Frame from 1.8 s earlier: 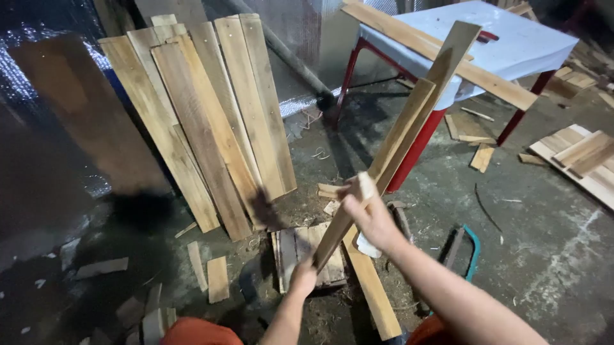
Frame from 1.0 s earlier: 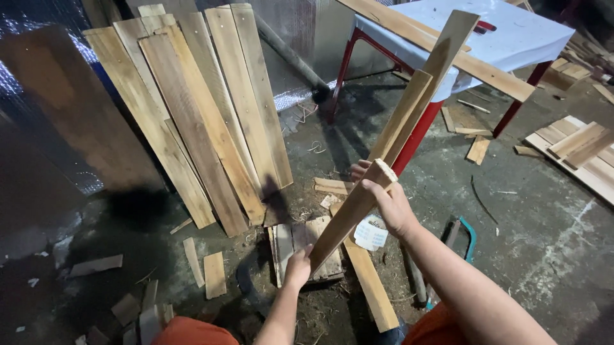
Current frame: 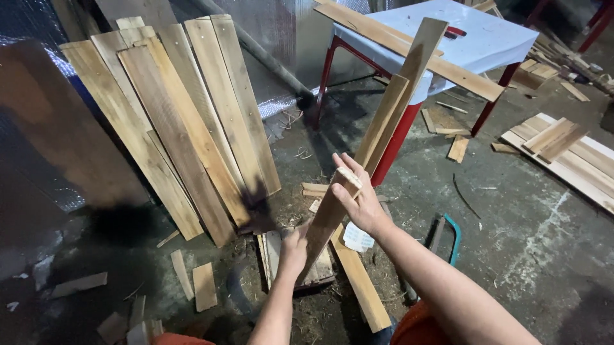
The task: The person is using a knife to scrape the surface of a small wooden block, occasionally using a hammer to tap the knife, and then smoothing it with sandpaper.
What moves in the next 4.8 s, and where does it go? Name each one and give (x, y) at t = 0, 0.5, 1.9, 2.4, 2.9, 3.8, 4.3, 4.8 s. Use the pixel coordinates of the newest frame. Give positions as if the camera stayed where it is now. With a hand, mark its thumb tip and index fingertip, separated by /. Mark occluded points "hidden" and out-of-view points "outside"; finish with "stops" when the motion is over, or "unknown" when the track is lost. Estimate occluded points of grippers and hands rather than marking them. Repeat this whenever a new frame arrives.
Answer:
narrow wooden plank: (326, 220) (321, 227) (327, 219) (328, 218) (316, 233) (320, 229) (324, 215) (323, 220)
reddish-brown sandpaper: (303, 228) hidden (312, 205) (310, 212) (301, 231) (290, 252) (310, 206) (292, 254)
left hand: (305, 242)/(313, 227) (293, 262)/(298, 254) (312, 226)/(318, 196) (315, 229)/(320, 208) (289, 272)/(291, 260) (289, 255)/(289, 266) (316, 230)/(318, 209) (298, 268)/(299, 269)
right hand: (331, 188)/(335, 156) (326, 195)/(327, 161) (325, 211)/(320, 166) (325, 214)/(329, 159) (323, 208)/(319, 170) (333, 200)/(331, 159) (323, 202)/(320, 165) (330, 192)/(331, 175)

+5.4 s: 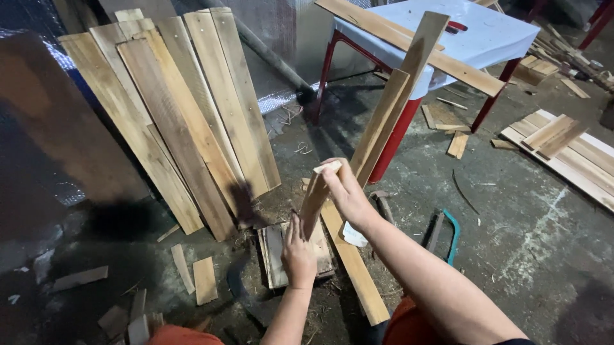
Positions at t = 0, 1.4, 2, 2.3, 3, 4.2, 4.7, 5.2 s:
narrow wooden plank: (313, 203) (324, 212) (338, 201) (335, 201) (334, 203) (333, 204) (335, 200) (338, 197)
reddish-brown sandpaper: hidden (291, 246) (293, 241) (304, 234) (289, 236) (290, 242) (292, 234) (313, 204)
left hand: (304, 242)/(295, 214) (295, 265)/(296, 256) (298, 262)/(301, 252) (304, 248)/(308, 247) (303, 250)/(306, 245) (301, 262)/(305, 256) (306, 252)/(310, 240) (313, 223)/(316, 208)
right hand: (326, 170)/(322, 166) (341, 170)/(328, 167) (359, 161)/(348, 160) (354, 163)/(342, 164) (359, 159)/(342, 156) (361, 162)/(339, 150) (363, 163)/(338, 149) (358, 161)/(335, 149)

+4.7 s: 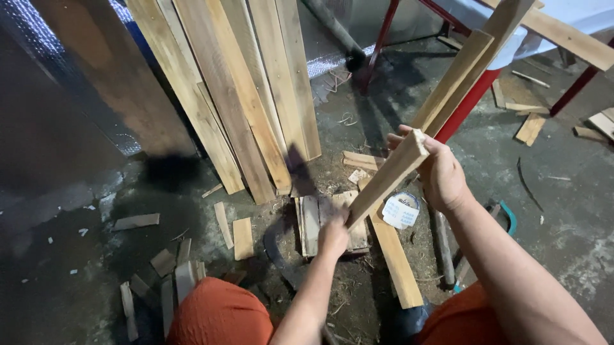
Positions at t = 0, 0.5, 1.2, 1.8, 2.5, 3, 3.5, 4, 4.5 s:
narrow wooden plank: (385, 181) (392, 178) (388, 180) (384, 183) (386, 182) (378, 188) (365, 186) (355, 187) (360, 184)
reddish-brown sandpaper: (330, 210) (361, 183) (354, 184) (347, 181) (374, 177) (332, 213) hidden hidden hidden
left hand: (344, 230)/(348, 219) (359, 202)/(365, 187) (358, 199)/(354, 193) (349, 186)/(350, 183) (374, 204)/(380, 172) (341, 224)/(337, 207) (367, 209)/(343, 177) (369, 209)/(338, 182) (367, 208)/(343, 183)
right hand: (430, 143)/(400, 125) (425, 140)/(397, 124) (424, 143)/(395, 127) (428, 140)/(397, 126) (417, 156)/(384, 126) (426, 144)/(394, 124) (425, 141)/(376, 130) (390, 149)/(387, 171) (401, 149)/(396, 164)

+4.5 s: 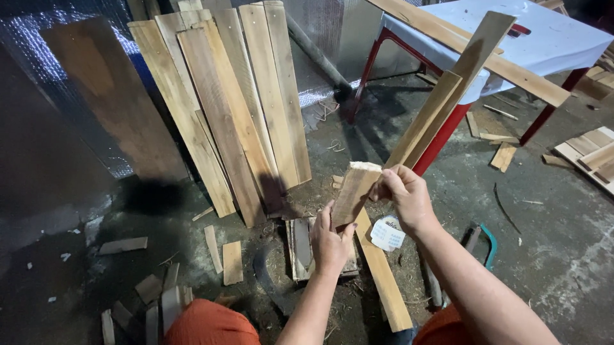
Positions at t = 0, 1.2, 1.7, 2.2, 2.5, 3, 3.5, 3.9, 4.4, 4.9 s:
narrow wooden plank: (349, 203) (349, 199) (346, 198) (345, 216) (346, 203) (342, 201) (345, 202) (343, 201) (348, 206) (351, 207)
left hand: (357, 227)/(333, 203) (355, 228)/(338, 227) (359, 225)/(331, 213) (353, 227)/(334, 219) (356, 212)/(334, 210) (354, 209)/(334, 213) (353, 213)/(334, 212) (350, 215)/(333, 206) (354, 217)/(339, 206) (355, 217)/(339, 206)
right hand: (385, 170)/(381, 184) (361, 198)/(368, 208) (362, 192)/(367, 194) (352, 214)/(355, 210) (360, 193)/(363, 178) (355, 198)/(358, 196) (373, 186)/(372, 201) (356, 200)/(360, 202) (372, 182)/(372, 179) (377, 181)/(377, 182)

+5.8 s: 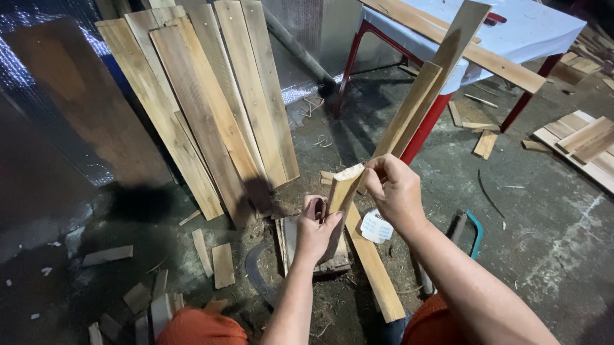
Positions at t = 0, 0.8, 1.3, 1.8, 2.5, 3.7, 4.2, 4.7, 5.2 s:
reddish-brown sandpaper: (319, 209) (319, 209) (323, 212) (322, 211) (323, 211) (321, 211) (317, 211) (315, 209) (307, 208)
right hand: (370, 170)/(369, 170) (368, 171)/(366, 170) (373, 171)/(371, 172) (373, 172)/(368, 173) (371, 161)/(369, 167) (368, 174)/(367, 177) (368, 183)/(366, 182) (357, 174)/(357, 176) (360, 190)/(367, 193)

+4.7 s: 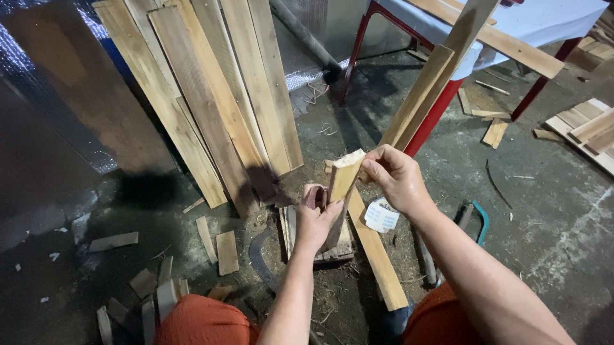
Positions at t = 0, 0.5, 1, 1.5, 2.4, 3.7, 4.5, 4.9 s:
narrow wooden plank: (339, 192) (335, 194) (336, 193) (340, 199) (350, 201) (352, 187) (347, 195) (348, 195)
reddish-brown sandpaper: (319, 198) (310, 197) (311, 196) (318, 197) (330, 190) (334, 184) (328, 212) (327, 214)
left hand: (342, 202)/(327, 193) (337, 200)/(323, 191) (336, 201)/(321, 190) (343, 205)/(330, 195) (334, 199)/(334, 175) (348, 208)/(337, 188) (347, 238)/(335, 222) (348, 231)/(332, 209)
right hand: (362, 163)/(362, 165) (365, 179)/(371, 183) (355, 172)/(358, 168) (355, 190)/(351, 148) (343, 188)/(345, 162) (345, 176)/(352, 141) (351, 177)/(364, 139) (348, 180)/(362, 140)

